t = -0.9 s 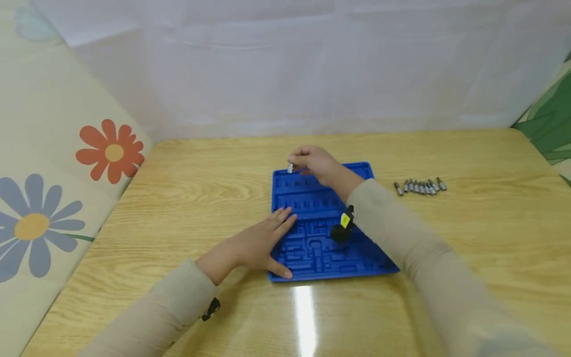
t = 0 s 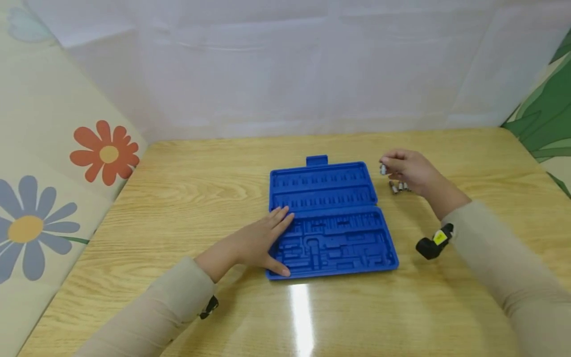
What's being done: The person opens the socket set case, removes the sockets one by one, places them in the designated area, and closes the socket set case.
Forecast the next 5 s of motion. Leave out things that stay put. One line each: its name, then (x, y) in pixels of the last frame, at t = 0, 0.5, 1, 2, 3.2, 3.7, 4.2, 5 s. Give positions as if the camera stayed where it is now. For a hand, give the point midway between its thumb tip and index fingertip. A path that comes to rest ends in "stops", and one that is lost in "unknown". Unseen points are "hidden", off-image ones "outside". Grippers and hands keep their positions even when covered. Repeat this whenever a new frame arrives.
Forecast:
small silver bit socket: (383, 169) (434, 171) (443, 182) stops
right hand: (359, 160) (409, 162) (419, 172) (421, 174) (355, 179) (345, 170) (345, 164) (353, 184)

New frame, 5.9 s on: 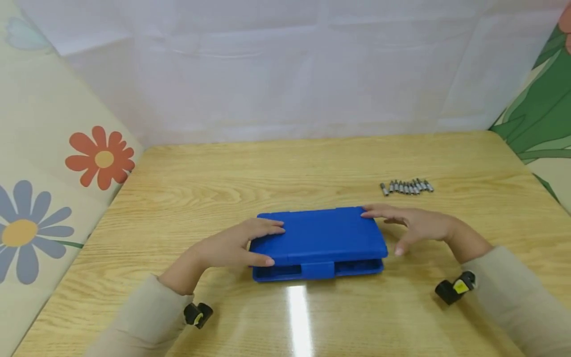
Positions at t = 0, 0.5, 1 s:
blue plastic socket set case: (319, 243) (319, 244) (314, 231)
left hand: (262, 245) (282, 252) (293, 241)
right hand: (353, 229) (336, 232) (329, 222)

